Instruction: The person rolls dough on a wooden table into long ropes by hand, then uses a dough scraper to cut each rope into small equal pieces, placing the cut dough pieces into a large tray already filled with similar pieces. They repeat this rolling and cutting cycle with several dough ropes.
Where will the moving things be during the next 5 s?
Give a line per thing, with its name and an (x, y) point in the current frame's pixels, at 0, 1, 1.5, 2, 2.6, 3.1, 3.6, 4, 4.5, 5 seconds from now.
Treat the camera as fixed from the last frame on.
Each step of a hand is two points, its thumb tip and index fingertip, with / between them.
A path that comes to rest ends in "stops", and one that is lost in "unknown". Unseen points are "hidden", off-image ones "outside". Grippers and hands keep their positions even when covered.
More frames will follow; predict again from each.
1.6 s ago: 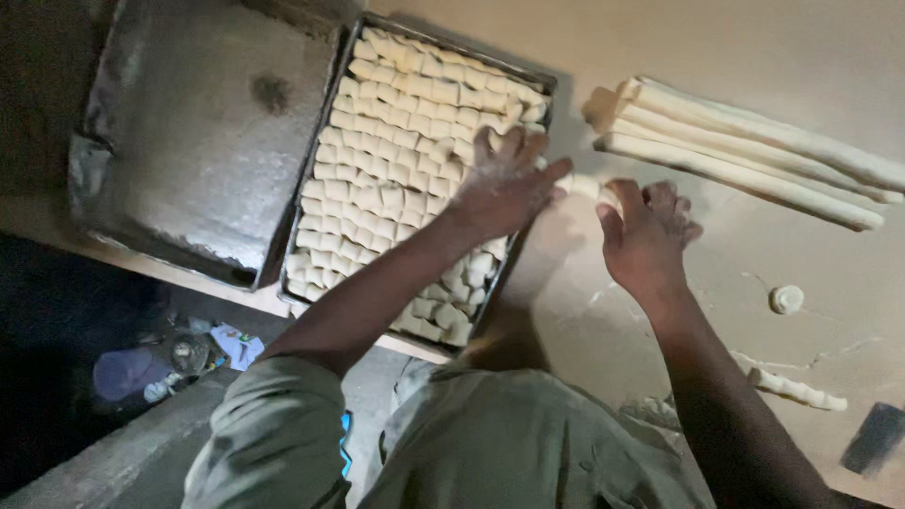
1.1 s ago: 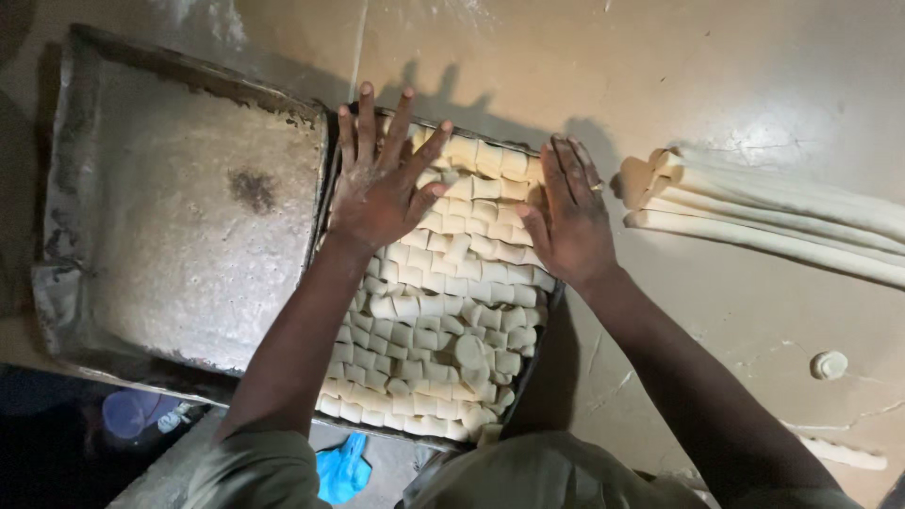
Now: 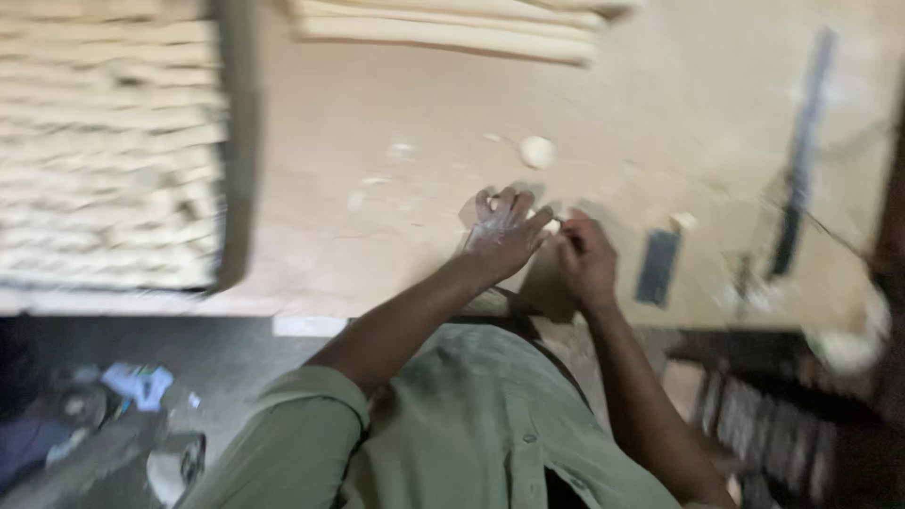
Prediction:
metal dough scraper: (656, 267) (656, 267) (656, 267) (656, 267) (656, 267) (656, 267) (656, 267) (656, 267) (656, 267) (683, 244)
long dough rope: (445, 44) (445, 44) (463, 116) (466, 213) (459, 188) (472, 258) (473, 263) (475, 199) (467, 260) (481, 243)
short segmented dough strip: (549, 226) outside hidden hidden hidden hidden hidden hidden hidden hidden
left hand: (545, 240)/(553, 209) (166, 42)/outside (439, 130)/(426, 76) (579, 245)/(581, 192) (501, 133)/(481, 75) (456, 281)/(466, 237) (396, 295)/(404, 244) (364, 157)/(346, 103) (368, 285)/(338, 242) (391, 253)/(399, 226)
right hand: (561, 238)/(572, 212) (263, 3)/outside (574, 222)/(626, 200) (595, 262)/(615, 230) (550, 113)/(574, 63) (470, 270)/(490, 228) (523, 297)/(541, 258) (590, 166)/(621, 137) (567, 312)/(593, 267) (669, 253)/(688, 249)

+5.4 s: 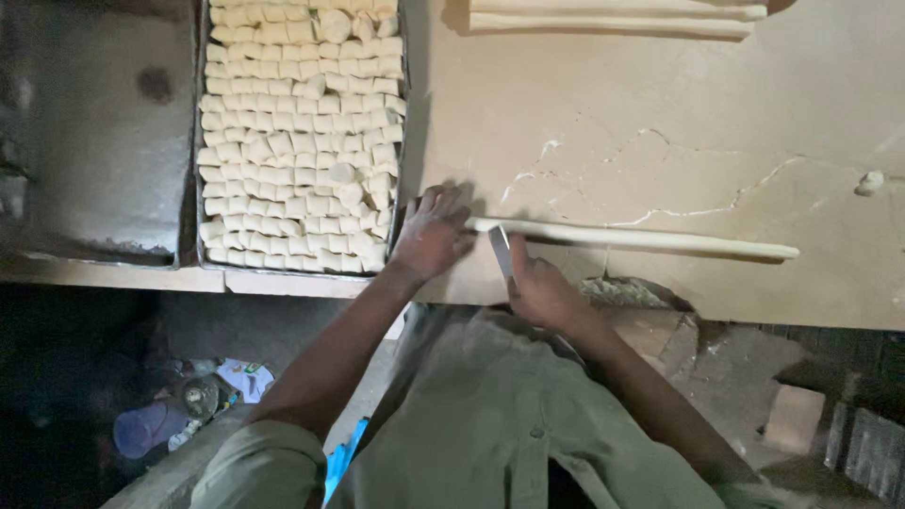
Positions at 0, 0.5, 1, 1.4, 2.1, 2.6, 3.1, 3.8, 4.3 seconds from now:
metal dough scraper: (502, 254) (514, 221) (560, 224) (595, 232) (668, 236) (704, 239) (739, 244) (807, 243) hidden
left hand: (466, 246)/(463, 217) (493, 239)/(502, 205) (529, 246)/(536, 212) (563, 251)/(567, 216) (614, 254)/(615, 215) (656, 258)/(662, 217) (705, 260)/(707, 227) (735, 258)/(743, 229) (806, 247)/(832, 226)
right hand: (511, 283)/(517, 244) (526, 255)/(539, 217) (565, 254)/(580, 221) (599, 261)/(616, 227) (655, 263)/(670, 227) (696, 266)/(714, 235) (727, 268)/(749, 244) (777, 268)/(802, 246) (851, 248)/(851, 236)

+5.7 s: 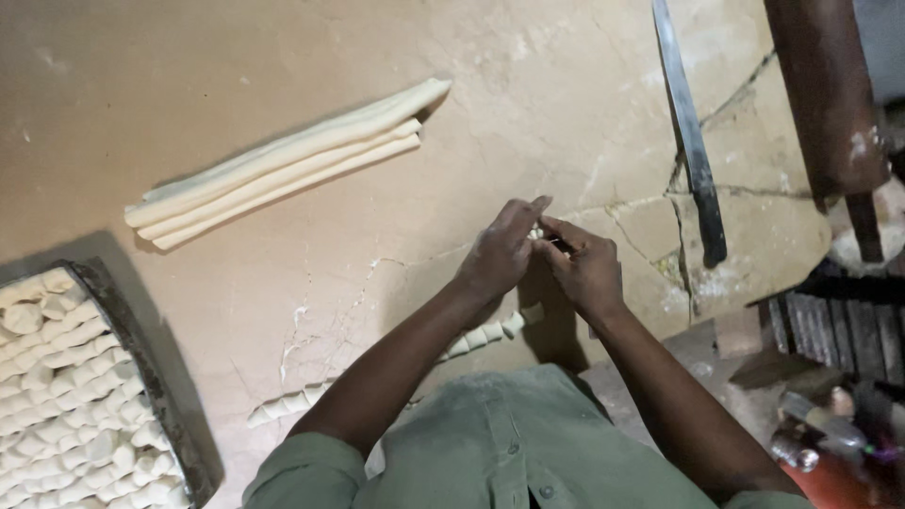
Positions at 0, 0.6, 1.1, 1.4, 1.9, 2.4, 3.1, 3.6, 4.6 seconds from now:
long dough rope: (403, 365) (403, 365) (381, 360) (365, 356) (32, 358) outside outside outside hidden
short segmented dough strip: hidden hidden hidden (481, 332) (481, 332) (481, 332) (459, 336) (62, 358) hidden
round dough piece: (537, 230) (556, 157) (444, 227) (444, 227) (444, 227) (444, 227) (444, 227) (444, 227) (509, 236)
left hand: (538, 239)/(548, 196) (368, 259)/(355, 229) (291, 395)/(255, 370) (332, 379)/(314, 349) (63, 376)/(19, 342) (145, 321)/(122, 284) (447, 338)/(452, 310) (106, 358)/(83, 333) (347, 263)/(311, 216)
right hand: (542, 246)/(546, 222) (551, 200)/(556, 157) (454, 266)/(459, 228) (369, 372)/(354, 341) (83, 375)/(43, 351) (221, 356)/(213, 342) (503, 326)/(481, 305) (151, 329)/(121, 319) (504, 250)/(505, 228)

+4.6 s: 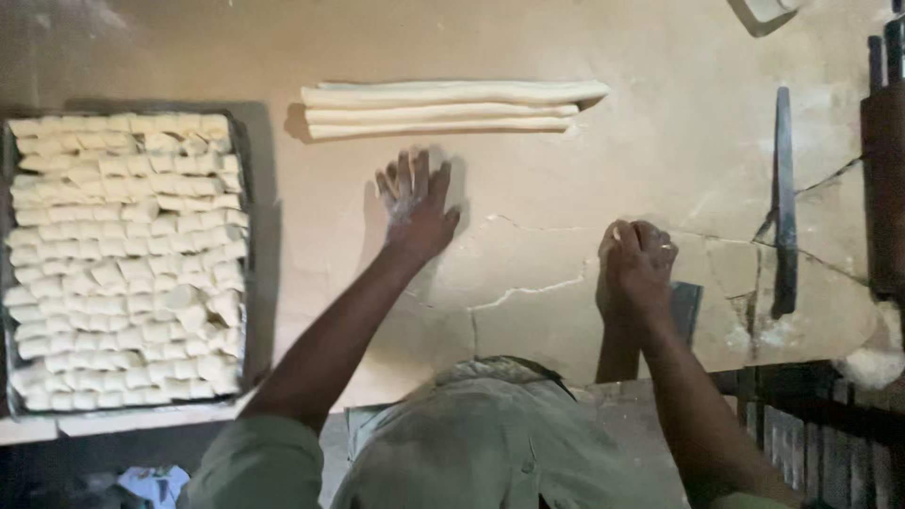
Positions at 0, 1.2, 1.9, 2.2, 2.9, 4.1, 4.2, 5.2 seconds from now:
metal dough scraper: (684, 311) (684, 311) (684, 311) (684, 311) (695, 311) (367, 312) (384, 304) (481, 294)
long dough rope: (455, 95) (491, 299) (497, 313) (487, 273) (469, 320) (480, 314) (483, 312) (489, 311)
round dough piece: (622, 233) (676, 231) stops
left hand: (461, 215)/(446, 162) (506, 382)/(518, 338) (427, 378)/(433, 327) (384, 272)/(368, 236) (416, 373)/(381, 337) (354, 331)/(355, 302) (357, 329)/(358, 305) (437, 325)/(433, 297)
right hand: (614, 244)/(617, 226) (524, 344)/(527, 304) (542, 340)/(556, 299) (570, 253)/(583, 220) (634, 336)/(675, 316) (391, 337)/(392, 296) (397, 334)/(400, 294) (482, 322)/(490, 291)

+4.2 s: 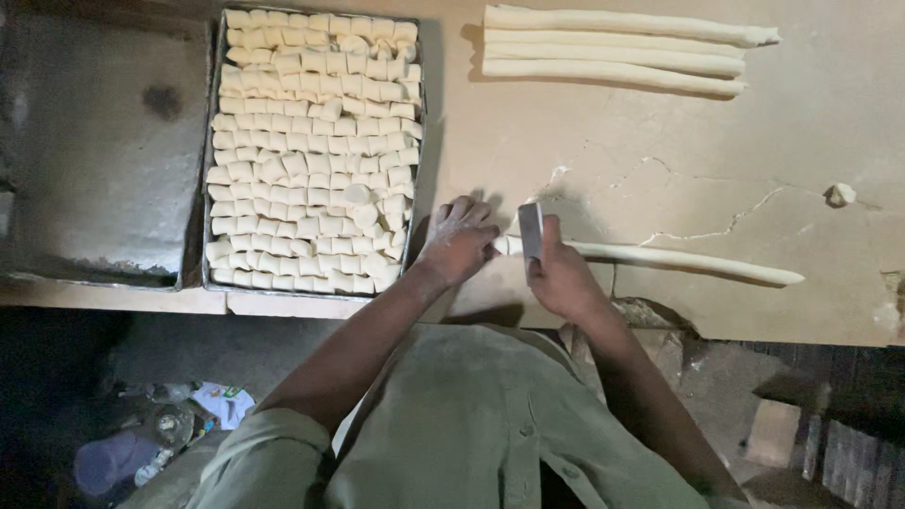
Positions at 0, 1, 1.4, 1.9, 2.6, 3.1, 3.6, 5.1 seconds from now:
metal dough scraper: (530, 233) (626, 238) (642, 255) (692, 255) (747, 268) (776, 270) (796, 259) (796, 259)
left hand: (492, 257)/(495, 235) (570, 264)/(566, 237) (603, 270)/(603, 238) (646, 276)/(646, 248) (702, 285)/(698, 259) (733, 287)/(736, 265) (783, 272)/(780, 256) (722, 172)/(723, 152)
right hand: (532, 267)/(542, 228) (615, 267)/(626, 238) (643, 279)/(654, 245) (683, 283)/(697, 254) (731, 291)/(749, 266) (751, 296)/(776, 272) (798, 264)/(804, 253) (810, 230)/(830, 228)

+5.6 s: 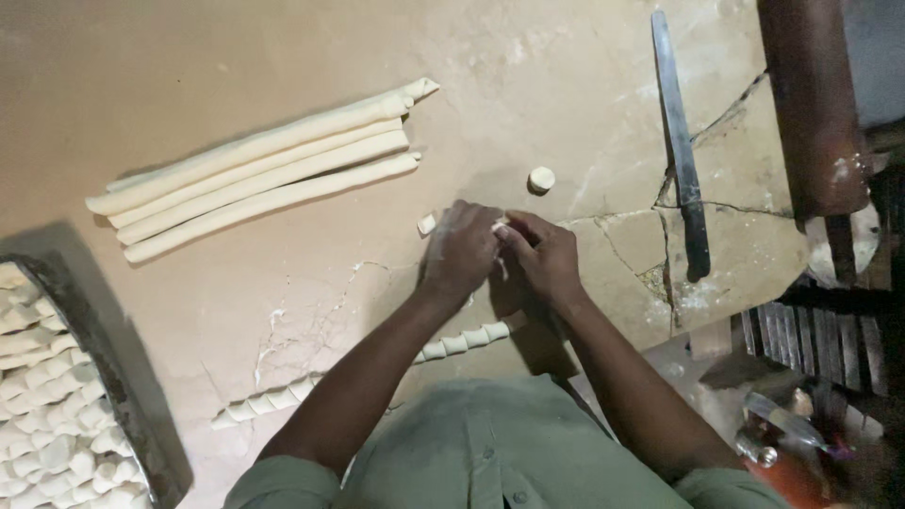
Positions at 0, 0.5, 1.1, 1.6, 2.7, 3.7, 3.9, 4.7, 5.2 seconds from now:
long dough rope: (368, 369) (368, 369) (368, 369) (298, 361) outside hidden hidden hidden hidden
long dough rope: (271, 201) (271, 201) (271, 201) (271, 201) (271, 201) (271, 201) (271, 201) (274, 202) (324, 271)
short segmented dough strip: hidden hidden hidden (461, 334) (461, 334) (271, 350) (27, 381) (21, 318) hidden
round dough piece: (542, 180) (537, 173) (508, 186) (406, 266) (406, 266) (406, 266) (406, 266) hidden hidden
left hand: (498, 237)/(498, 226) (533, 190)/(532, 175) (245, 338)/(231, 321) (306, 369)/(291, 341) (25, 381)/outside (278, 369)/(258, 332) (50, 398)/(11, 362) (40, 361)/outside (286, 265)/(237, 235)
right hand: (508, 230)/(512, 214) (546, 187)/(532, 174) (503, 208)/(516, 164) (346, 349)/(340, 320) (112, 381)/(87, 331) (295, 355)/(280, 339) (319, 254)/(311, 221) (248, 215)/(253, 164) (445, 228)/(452, 196)

